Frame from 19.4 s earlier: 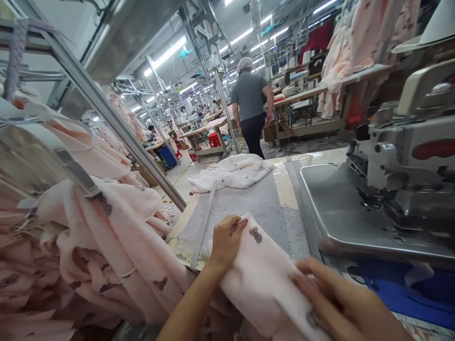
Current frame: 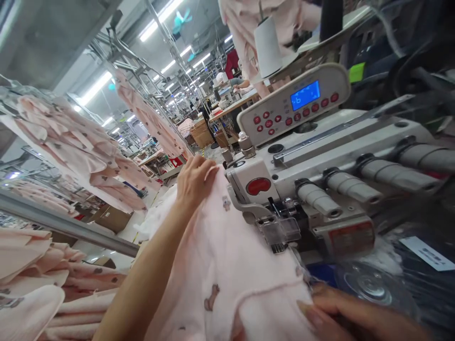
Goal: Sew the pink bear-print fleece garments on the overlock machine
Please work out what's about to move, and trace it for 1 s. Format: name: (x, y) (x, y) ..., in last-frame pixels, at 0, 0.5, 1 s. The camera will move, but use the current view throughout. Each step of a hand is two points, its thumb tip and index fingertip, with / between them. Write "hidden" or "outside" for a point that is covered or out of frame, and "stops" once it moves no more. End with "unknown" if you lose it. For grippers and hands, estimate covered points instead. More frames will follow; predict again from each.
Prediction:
pink bear-print fleece garment: (224, 270) (200, 257) (237, 272)
left hand: (215, 167)/(214, 171) (279, 278)/(297, 261) (176, 257)/(180, 247)

